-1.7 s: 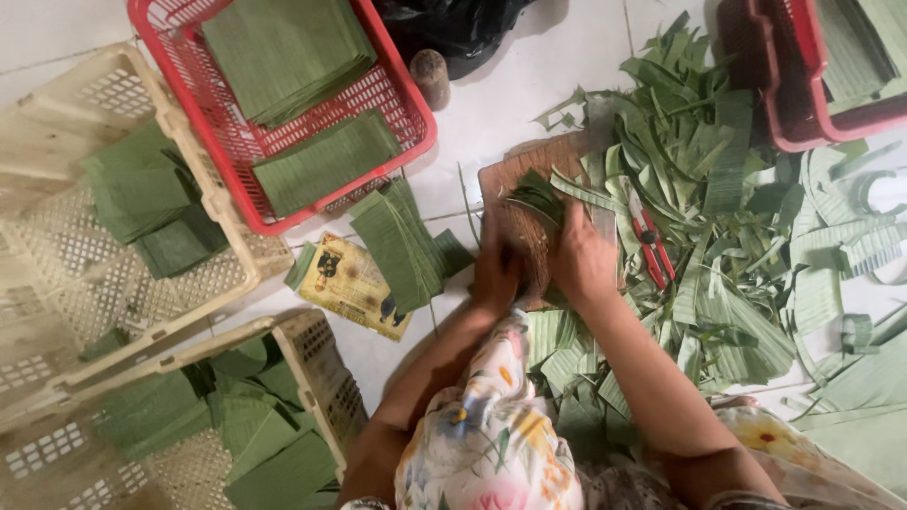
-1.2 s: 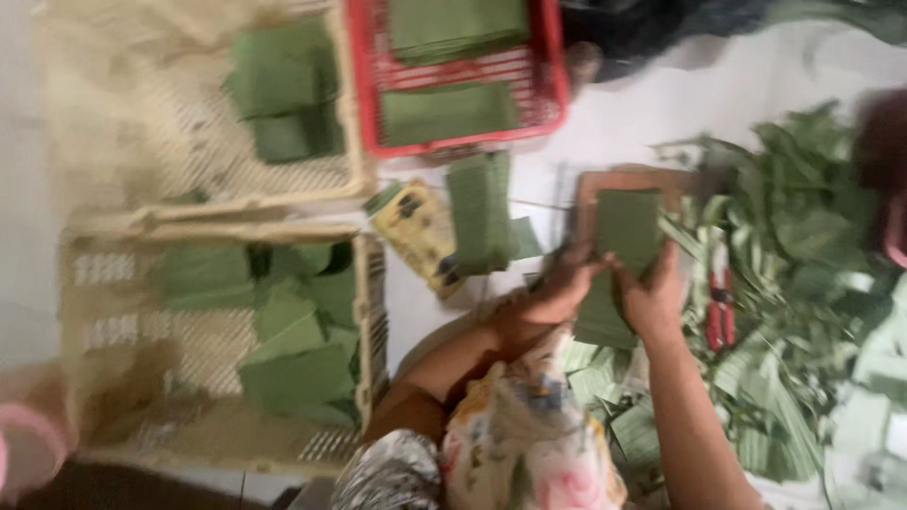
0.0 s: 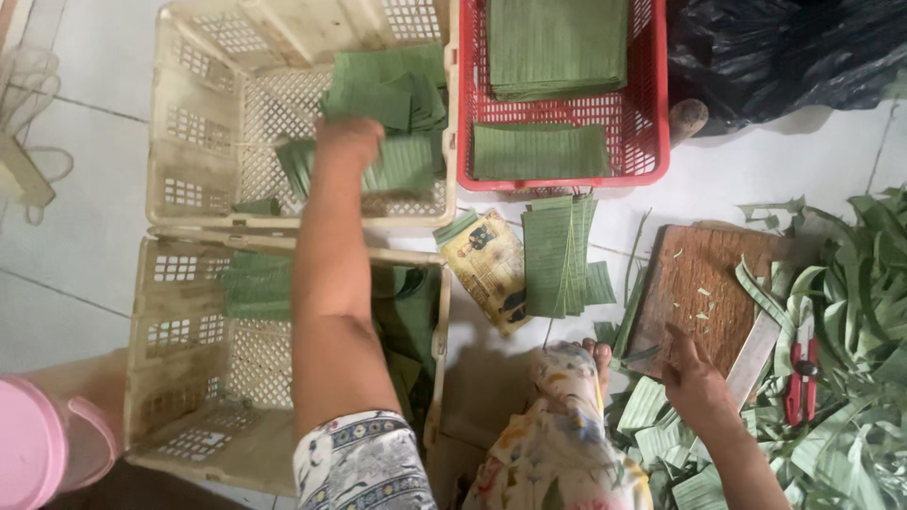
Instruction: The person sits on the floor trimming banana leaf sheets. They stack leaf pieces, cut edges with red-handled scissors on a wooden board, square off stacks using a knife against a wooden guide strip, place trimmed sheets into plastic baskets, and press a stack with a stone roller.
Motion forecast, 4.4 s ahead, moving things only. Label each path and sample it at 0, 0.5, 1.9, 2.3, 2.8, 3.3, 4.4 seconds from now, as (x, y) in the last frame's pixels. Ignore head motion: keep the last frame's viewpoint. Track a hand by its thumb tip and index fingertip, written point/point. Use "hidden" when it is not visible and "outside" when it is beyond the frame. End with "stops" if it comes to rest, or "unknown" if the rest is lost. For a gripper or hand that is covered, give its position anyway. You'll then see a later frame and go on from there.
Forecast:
small stack of trimmed banana leaves: (377, 164) (399, 204) (384, 213) stops
narrow stack of banana leaf pieces: (557, 256) (557, 256) (560, 252) (803, 387) (706, 340) (699, 329) (719, 323)
left hand: (368, 140)/(376, 137) (397, 165)/(396, 173) (531, 261)/(551, 257) (637, 314)/(620, 283) (710, 363)/(719, 288) (692, 332)/(705, 312) (694, 300)/(698, 263)
right hand: (666, 366)/(674, 322) (654, 380)/(658, 352) (570, 277)/(599, 254) (787, 400)/(834, 399) (737, 364)/(747, 343) (724, 363)/(745, 330) (723, 376)/(757, 358)

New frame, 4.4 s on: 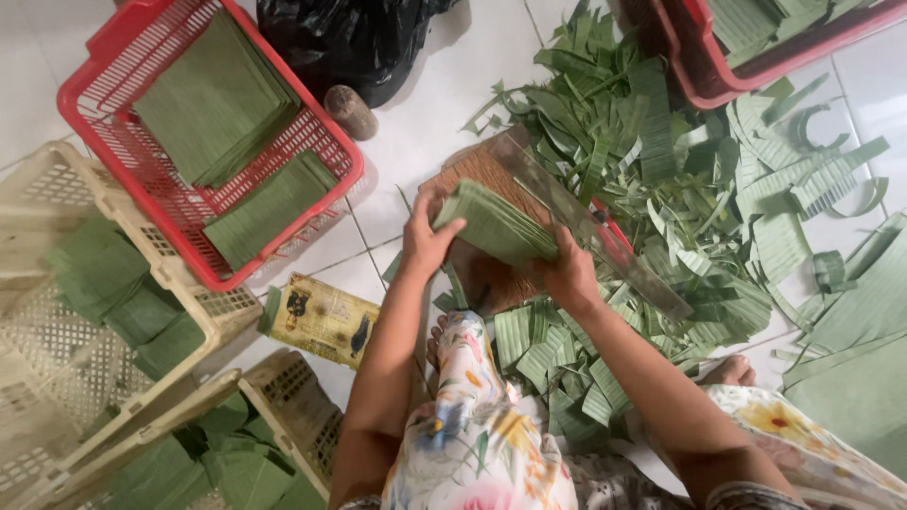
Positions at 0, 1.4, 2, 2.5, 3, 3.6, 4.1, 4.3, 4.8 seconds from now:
narrow stack of banana leaf pieces: (496, 224) (487, 231) (483, 231) (483, 230) (483, 230) (485, 230) (485, 229) (483, 230) (458, 202)
long metal ruler: (592, 227) (575, 187) (487, 252) (491, 251) (508, 267) (510, 268) (510, 266) (508, 267) (517, 286)
red utility knife: (611, 227) (611, 227) (611, 227) (611, 227) (595, 214) (629, 238) (592, 272) (551, 269) (492, 213)
left hand: (463, 222)/(442, 191) (499, 262)/(467, 208) (494, 268)/(458, 206) (499, 273)/(472, 206) (502, 274)/(464, 204) stops
right hand: (526, 264)/(537, 231) (610, 272)/(624, 247) (513, 320)/(516, 279) (522, 321)/(525, 283) (598, 234)/(610, 217) (618, 232)/(626, 229) (601, 256)/(586, 259) (548, 263)/(545, 262) (489, 230)/(506, 225)

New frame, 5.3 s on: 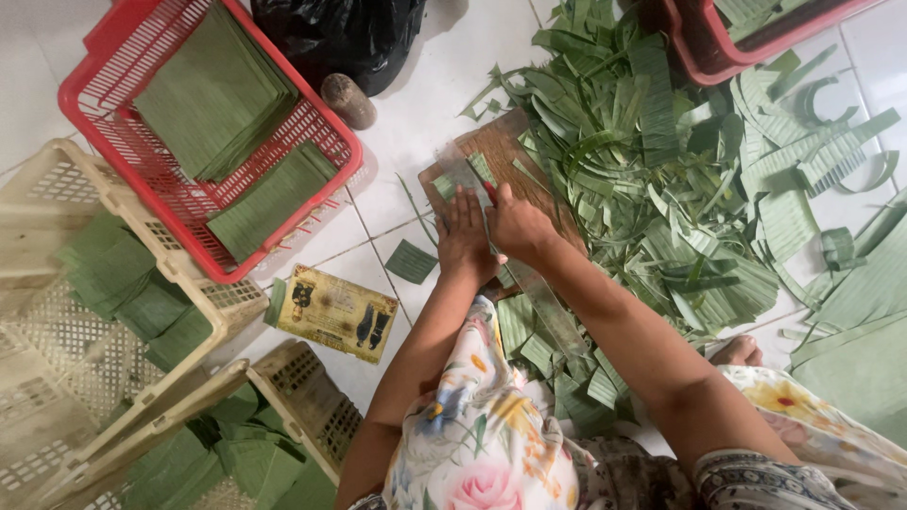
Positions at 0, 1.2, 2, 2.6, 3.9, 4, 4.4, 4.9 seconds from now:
narrow stack of banana leaf pieces: (459, 188) (491, 217) (483, 206) (485, 214) (481, 213) (478, 207) (480, 214) (492, 226)
red utility knife: (490, 191) (544, 251) (512, 218) (555, 262) (531, 232) (506, 201) (514, 225) (536, 235)
right hand: (488, 209)/(505, 202) (541, 273)/(556, 262) (510, 240)/(523, 229) (553, 284)/(564, 270) (528, 251)/(544, 240) (504, 220)/(521, 210) (515, 242)/(527, 231) (540, 241)/(553, 233)

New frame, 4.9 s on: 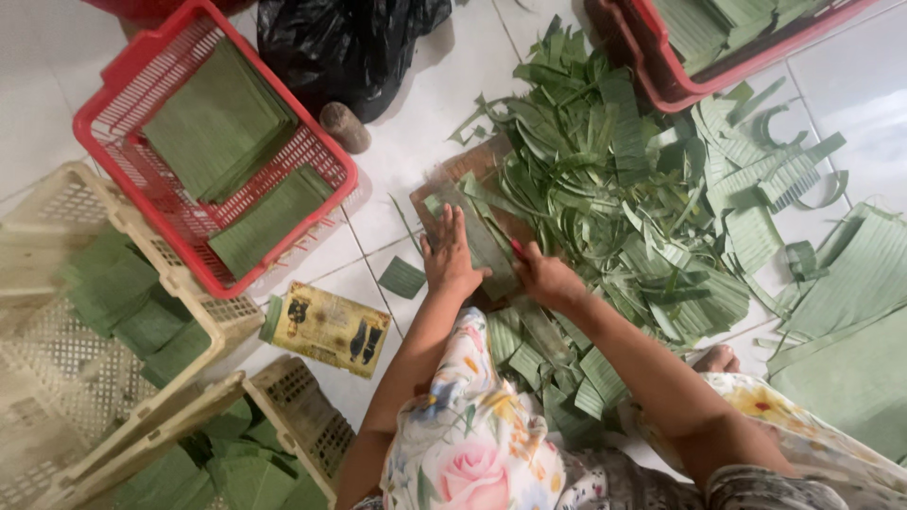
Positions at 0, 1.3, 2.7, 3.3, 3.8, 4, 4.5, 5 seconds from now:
narrow stack of banana leaf pieces: (476, 241) (463, 238) (434, 216) (447, 216) (173, 399) outside (150, 487) hidden
long metal ruler: (503, 273) (511, 183) (521, 245) stops
red utility knife: (517, 249) (565, 224) stops
left hand: (489, 272)/(454, 207) (485, 278)/(446, 209) (474, 270)/(424, 216) (452, 244)/(436, 234) (191, 419)/(185, 411) outside (181, 469)/(175, 472) (201, 308)/(161, 283)
right hand: (521, 255)/(533, 247) (528, 255)/(538, 233) (451, 244)/(461, 206) (462, 237)/(467, 188) (424, 273)/(417, 214) (474, 270)/(480, 224) (518, 302)/(515, 259) (664, 232)/(654, 203)

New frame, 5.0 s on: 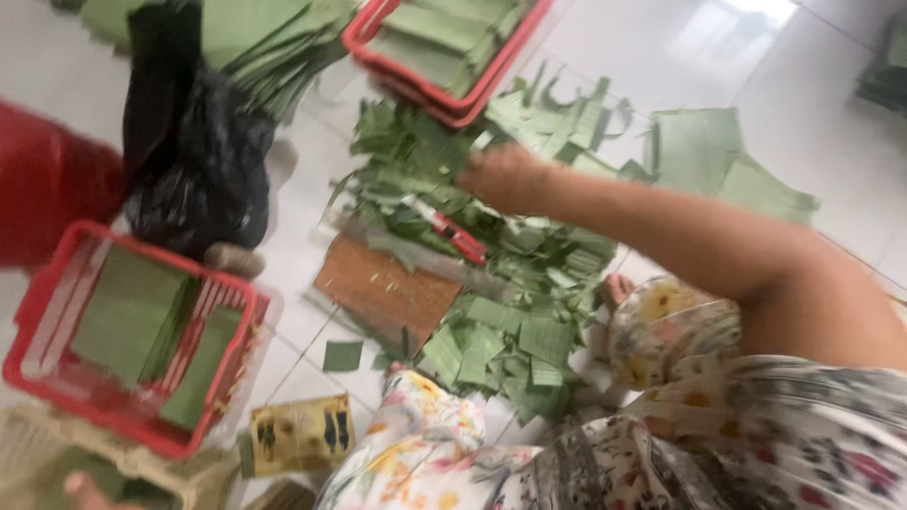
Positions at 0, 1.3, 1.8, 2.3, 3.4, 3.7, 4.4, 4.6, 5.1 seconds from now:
thin stack of wide banana leaf sheets: (765, 195) (706, 263) (552, 175) (566, 162) stops
thick stack of large banana leaf sheets: hidden outside outside outside (896, 335) (874, 355) (893, 277) (844, 228) (383, 180)
wooden cutting board: (387, 290) (387, 290) (387, 290) (387, 290) (387, 290) (387, 290) (408, 283) (391, 282) (378, 278)
left hand: (104, 437)/(57, 431) (693, 257)/(659, 211) (556, 166)/(542, 152) (527, 144)/(497, 125) (493, 223)/(466, 202) (505, 228)/(482, 208) (414, 265)/(395, 242) (345, 296)/(323, 271) (303, 267)/(311, 256)
right hand: (490, 198)/(472, 182) (820, 232)/(786, 204) (700, 133)/(705, 115) (850, 278)/(896, 280) (808, 365)/(865, 365) (804, 371)/(886, 388) (817, 284)/(854, 250) (772, 256)/(784, 216) (503, 174)/(492, 174)

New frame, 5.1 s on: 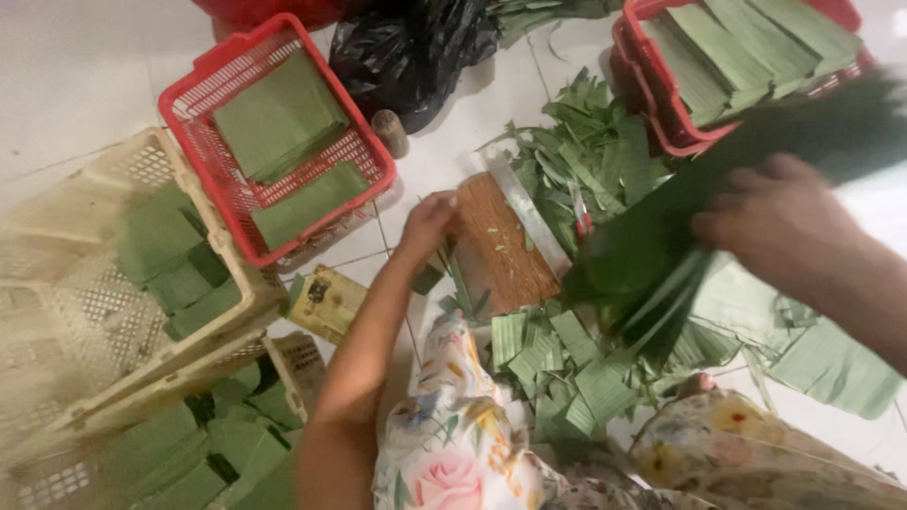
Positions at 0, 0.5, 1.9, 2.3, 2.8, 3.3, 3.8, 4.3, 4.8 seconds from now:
red utility knife: (581, 217) (581, 217) (581, 217) (581, 217) (581, 217) (581, 217) (575, 224) (634, 230) (634, 230)
thick stack of large banana leaf sheets: (709, 213) (483, 233) (508, 193) (483, 211) (476, 208) (484, 218) (484, 221) (488, 227) (487, 217)
wooden cutting board: (502, 245) hidden (483, 261) (483, 261) (483, 261) hidden hidden hidden hidden
left hand: (457, 196)/(463, 189) (414, 237)/(453, 236) (469, 255)/(449, 207) (453, 255)/(441, 244) (458, 256)/(456, 239) (459, 266)/(452, 254) (459, 265)/(456, 251) (462, 274)/(457, 267) (462, 274)/(455, 260)
right hand: (726, 248)/(713, 241) (436, 254)/(421, 244) (517, 260)/(520, 235) (512, 252)/(514, 232) (516, 253)/(525, 224) (502, 261)/(532, 224) (565, 237)/(582, 217) (580, 226)/(583, 213) (506, 226)/(532, 202)

